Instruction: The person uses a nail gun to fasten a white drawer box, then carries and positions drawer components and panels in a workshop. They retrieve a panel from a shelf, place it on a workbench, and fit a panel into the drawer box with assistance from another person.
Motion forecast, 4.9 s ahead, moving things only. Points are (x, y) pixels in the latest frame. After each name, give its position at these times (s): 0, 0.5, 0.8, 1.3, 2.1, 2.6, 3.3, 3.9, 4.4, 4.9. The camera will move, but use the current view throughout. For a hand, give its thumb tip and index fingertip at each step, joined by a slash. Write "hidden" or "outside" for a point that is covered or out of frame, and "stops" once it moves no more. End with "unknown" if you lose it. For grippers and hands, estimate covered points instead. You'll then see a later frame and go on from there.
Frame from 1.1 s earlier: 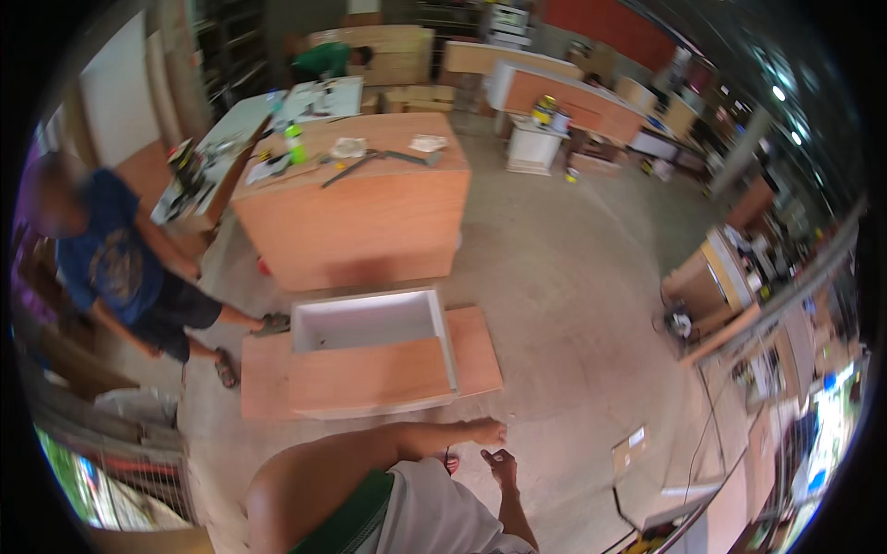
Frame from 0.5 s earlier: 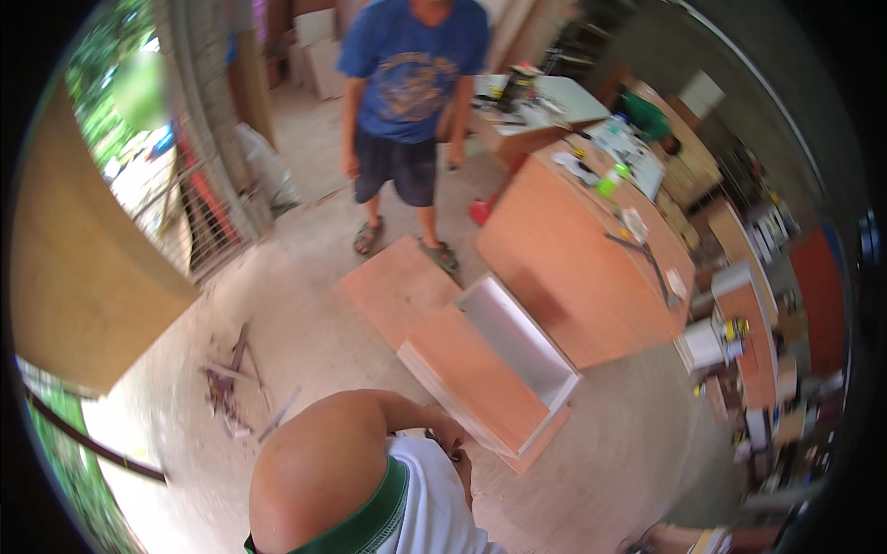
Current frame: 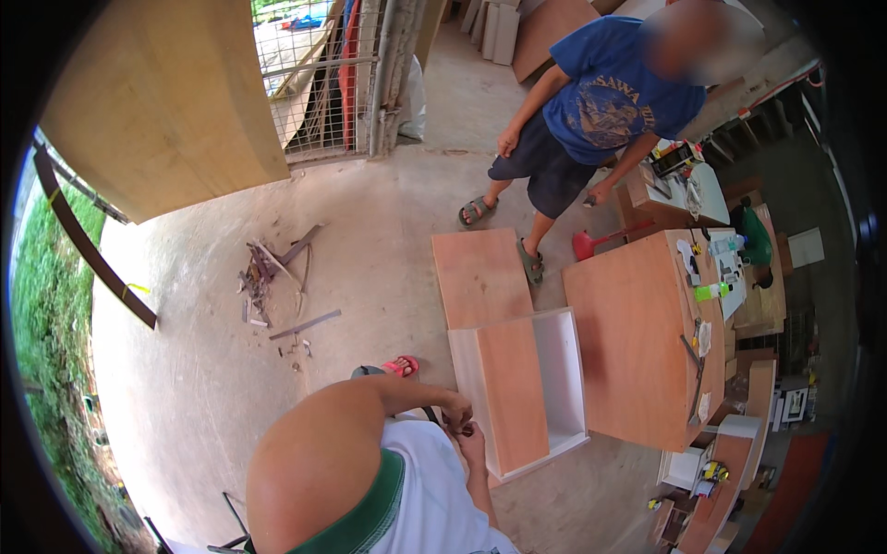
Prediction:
left hand: (454, 433)/(456, 428) (450, 458)/(453, 452) (453, 496)/(456, 490) (458, 460)/(460, 454) (349, 332)/(345, 331) (350, 305)/(344, 307) (409, 152)/(404, 157) (457, 86)/(451, 90) (458, 86)/(453, 88) (506, 69)/(502, 72)
right hand: (449, 429)/(459, 424) (442, 452)/(448, 448) (451, 486)/(455, 482) (470, 489)/(475, 484) (462, 389)/(462, 396) (453, 310)/(454, 317) (495, 191)/(495, 199) (498, 141)/(496, 147) (543, 109)/(542, 115) (545, 109)/(543, 114)

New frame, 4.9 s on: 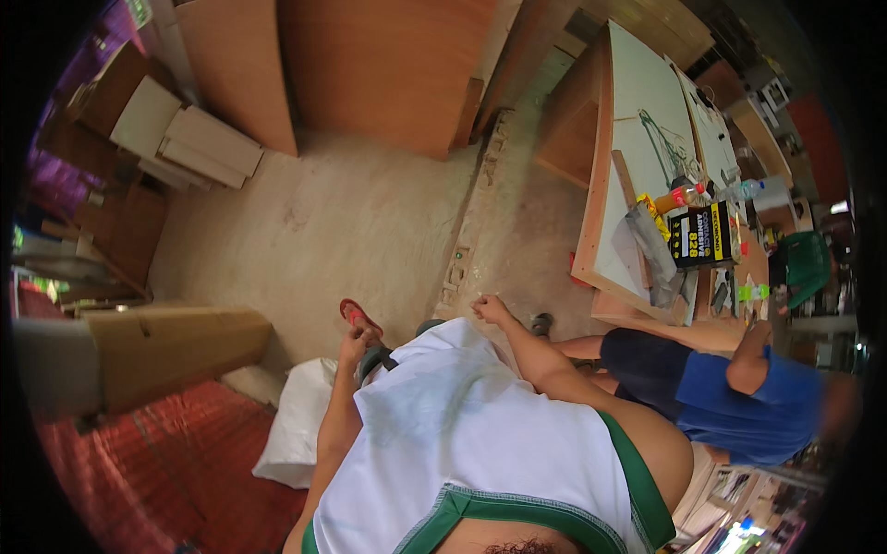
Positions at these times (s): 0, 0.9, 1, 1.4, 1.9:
left hand: (366, 331)/(367, 334) (247, 222)/(250, 225) (231, 225)/(235, 228) (232, 231)/(234, 235) (195, 204)/(199, 205)
right hand: (470, 304)/(474, 309) (330, 175)/(335, 177) (310, 155)/(315, 157) (240, 136)/(244, 138) (206, 135)/(209, 134)

